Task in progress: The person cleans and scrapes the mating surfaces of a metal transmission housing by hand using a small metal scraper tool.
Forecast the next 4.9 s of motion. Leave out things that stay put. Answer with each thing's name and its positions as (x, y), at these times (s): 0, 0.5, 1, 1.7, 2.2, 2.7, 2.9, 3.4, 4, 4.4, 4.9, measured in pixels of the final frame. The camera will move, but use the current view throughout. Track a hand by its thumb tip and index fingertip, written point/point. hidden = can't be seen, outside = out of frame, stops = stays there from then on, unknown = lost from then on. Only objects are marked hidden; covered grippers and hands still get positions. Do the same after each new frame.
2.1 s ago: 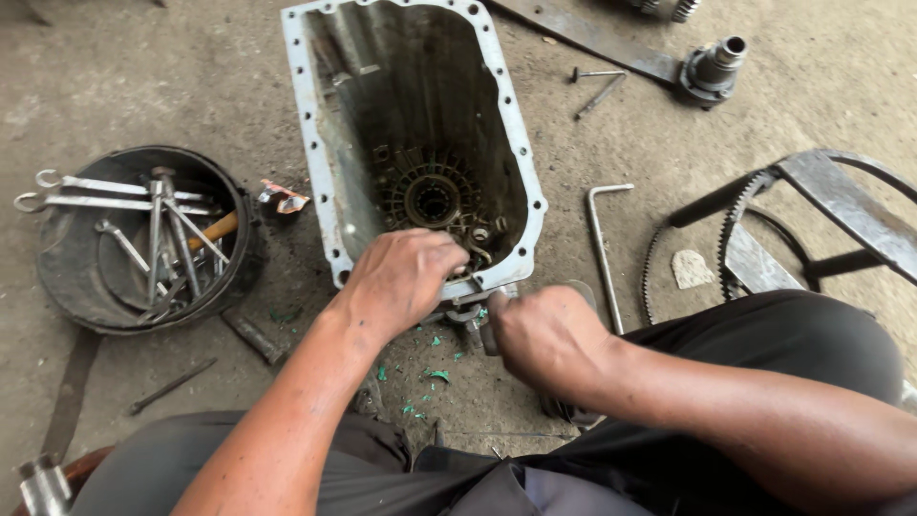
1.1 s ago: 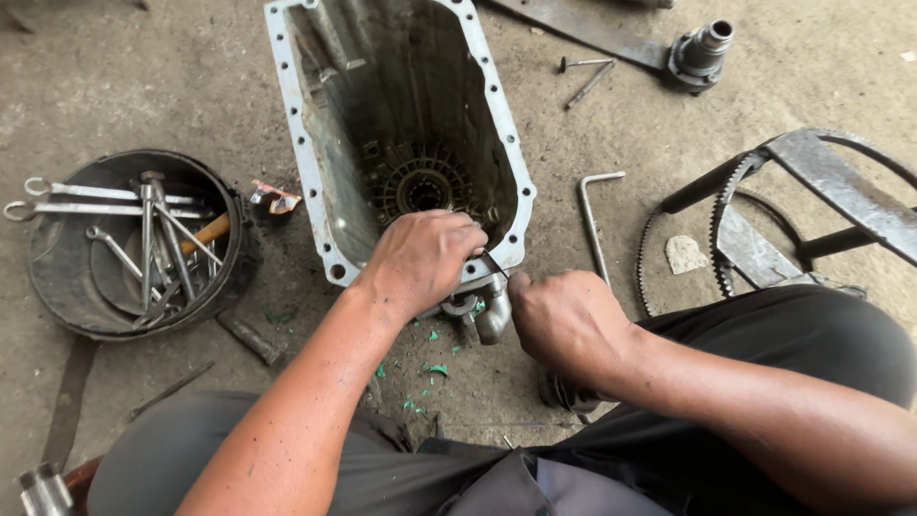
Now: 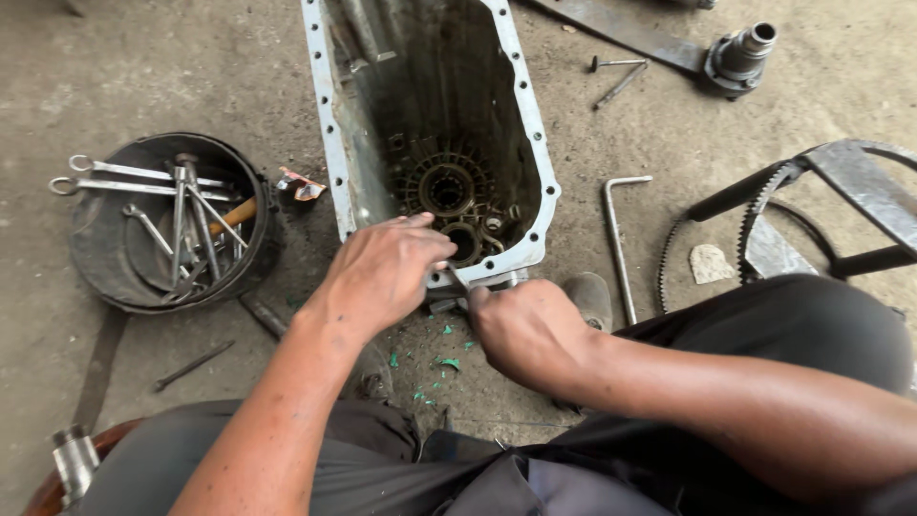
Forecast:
flat metal scraper blade: (458, 280) (437, 276) (451, 293) (453, 297) (451, 295) (448, 298) (428, 305) (425, 295) (427, 289) (422, 290) (439, 297)
left hand: (413, 257)/(447, 247) (396, 292)/(395, 299) (452, 309)/(440, 324) (458, 321)/(451, 339) (455, 318)/(453, 345) (453, 318)/(452, 339) (435, 321)/(432, 348) (431, 306)/(423, 331) (434, 305)/(426, 327) (422, 301)/(420, 323) (444, 311)/(438, 333)
right hand: (498, 326)/(498, 313) (477, 265)/(477, 253) (463, 285)/(454, 263) (459, 285)/(457, 267) (448, 284)/(447, 265) (448, 285)/(445, 267) (426, 294)/(424, 270) (424, 279)/(426, 259) (433, 265)/(439, 254) (421, 267)/(437, 258) (443, 272)/(464, 262)

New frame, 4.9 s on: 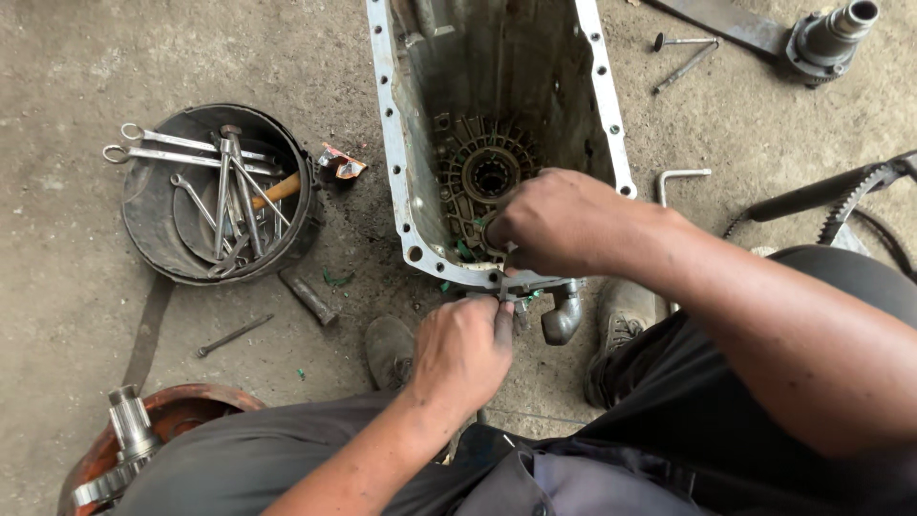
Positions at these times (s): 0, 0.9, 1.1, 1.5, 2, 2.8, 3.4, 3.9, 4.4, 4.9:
flat metal scraper blade: (504, 285) (480, 285) (465, 276) (422, 239) (421, 236) (441, 236) (629, 65) (804, 76) (807, 76) outside
left hand: (510, 300)/(500, 321) (469, 299)/(455, 324) (445, 288)/(434, 304) (393, 238)/(389, 248) (388, 237)/(392, 243) (411, 243)/(400, 240) (572, 346)/(538, 250) (684, 295)/(657, 207) (627, 165)/(570, 96) (574, 274)/(539, 262)
right hand: (510, 259)/(531, 251) (490, 254)/(509, 250) (492, 265)/(488, 245) (470, 238)/(466, 230) (472, 236)/(466, 233) (479, 228)/(471, 222) (664, 106)/(664, 107) (824, 118)/(814, 134) (833, 115)/(820, 126) (837, 63)/(835, 62)

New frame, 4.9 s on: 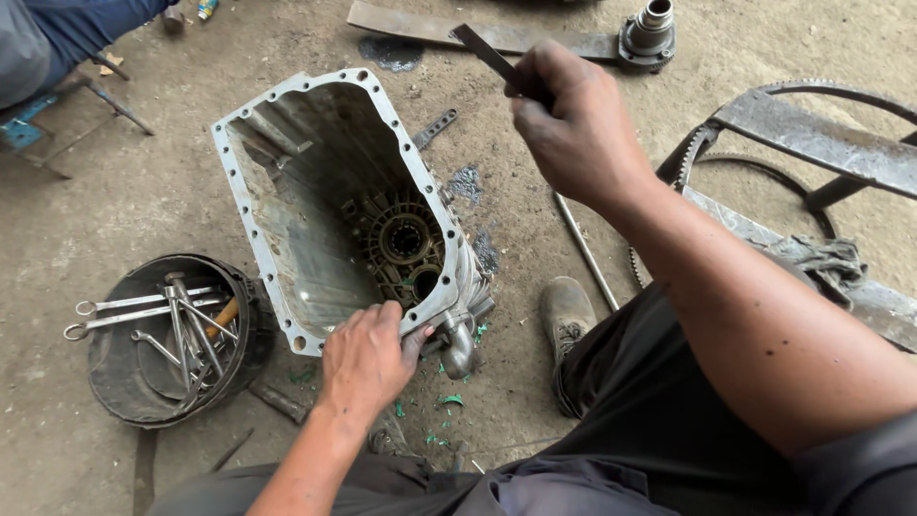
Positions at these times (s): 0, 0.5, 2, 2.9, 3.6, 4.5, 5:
metal transmission housing: (347, 218) (344, 189) (300, 191) (292, 193) (282, 197) (282, 207) (275, 206)
flat metal scraper blade: (489, 57) (517, 80) (343, 238) (348, 223) (331, 228) (344, 205) (324, 219)
left hand: (429, 329)/(394, 329) (368, 251)/(340, 262) (284, 248)/(272, 245) (293, 251)/(269, 251) (292, 242)/(270, 241) stops
right hand: (520, 102)/(523, 100) (527, 113)/(543, 110) (378, 251)/(344, 233) (401, 248)/(350, 229) (361, 212)/(339, 223) (376, 189)/(357, 196) (352, 192)/(345, 209)

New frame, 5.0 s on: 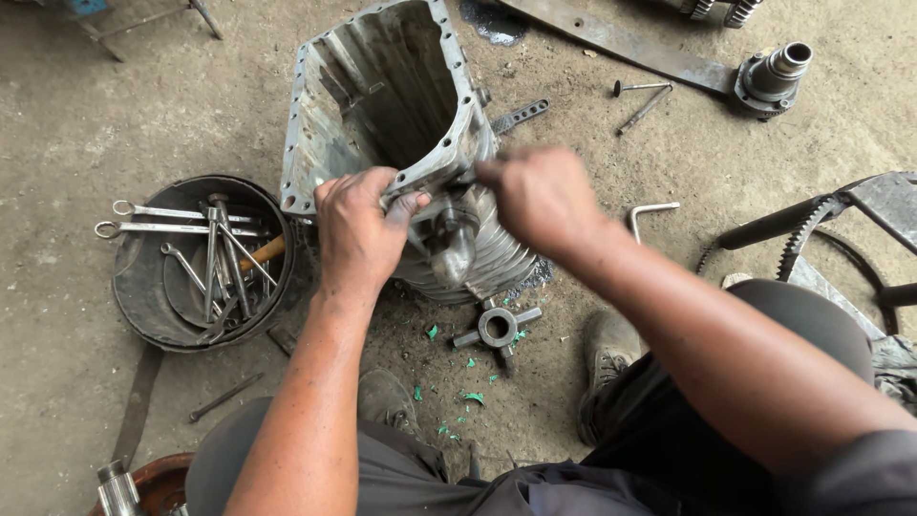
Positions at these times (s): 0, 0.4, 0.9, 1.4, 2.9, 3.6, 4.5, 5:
flat metal scraper blade: (466, 178) (471, 177) (470, 177) (477, 173) (486, 159) (485, 157) (469, 180) (471, 180)
left hand: (429, 196)/(404, 187) (426, 200)/(403, 191) (425, 204)/(402, 194) (428, 203)/(402, 193) (425, 209)/(400, 201) (423, 222)/(396, 208) (415, 224)/(386, 212) (415, 220)/(388, 208)
right hand: (507, 158)/(488, 173) (500, 153)/(504, 173) (486, 169)/(488, 176) (496, 155)/(484, 171) (498, 159)/(508, 170) (490, 145)/(505, 152) (490, 161)/(493, 165) (477, 180)/(479, 197)

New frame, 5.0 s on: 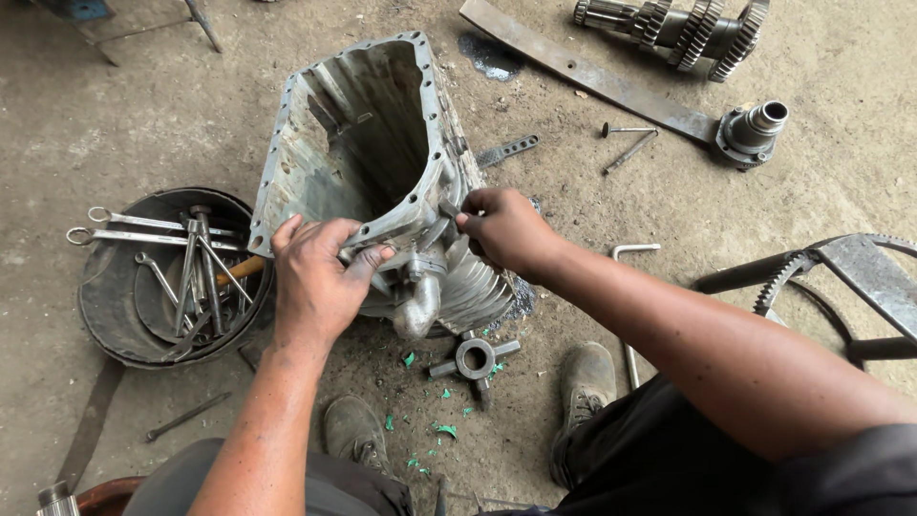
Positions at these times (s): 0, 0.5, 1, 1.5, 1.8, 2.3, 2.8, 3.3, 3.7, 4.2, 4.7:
metal transmission housing: (375, 186) (378, 182) (377, 183) (377, 180) (383, 178) stops
flat metal scraper blade: (450, 212) (448, 181) (455, 177) (455, 182) (456, 170) (458, 192) (465, 167) (457, 177) (455, 179) (457, 178) (461, 168)
right hand: (455, 213)/(456, 229) (467, 196)/(471, 199) (470, 195)/(477, 197) (469, 193)/(476, 196) (488, 176)/(478, 172) (477, 174)/(471, 184) (493, 176)/(491, 179) (478, 184)/(486, 191) (464, 189)/(471, 195) (493, 177)/(482, 180) (514, 153)/(505, 178)

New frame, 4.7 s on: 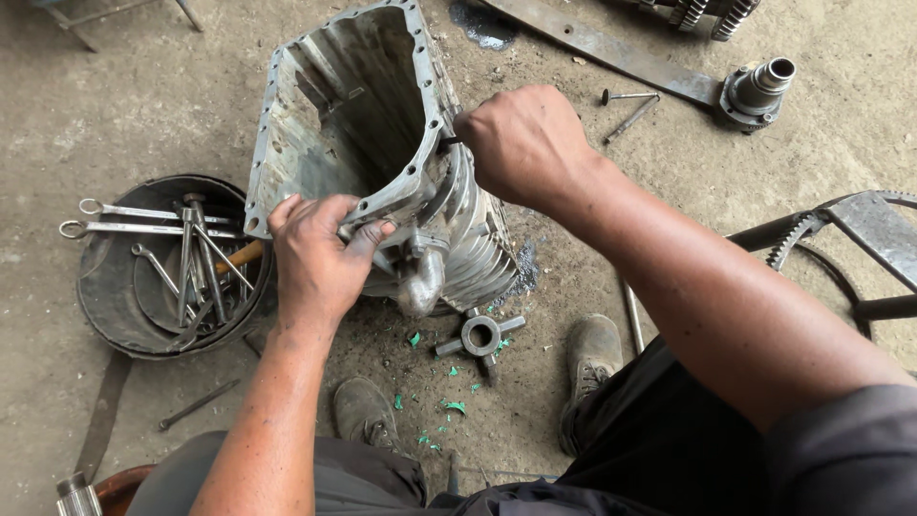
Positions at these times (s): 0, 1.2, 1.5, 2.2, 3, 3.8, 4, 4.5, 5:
flat metal scraper blade: (450, 140) (455, 146) (449, 147) (447, 149) (450, 146) (449, 156) (451, 151) (443, 161) (450, 163)
right hand: (505, 121)/(497, 149) (461, 156)/(468, 157) (459, 151)/(479, 159) (461, 142)/(464, 149) (460, 153)/(470, 158) (456, 157)/(463, 164) (456, 158)/(467, 158) (460, 161)/(464, 163) (471, 168)/(466, 166)

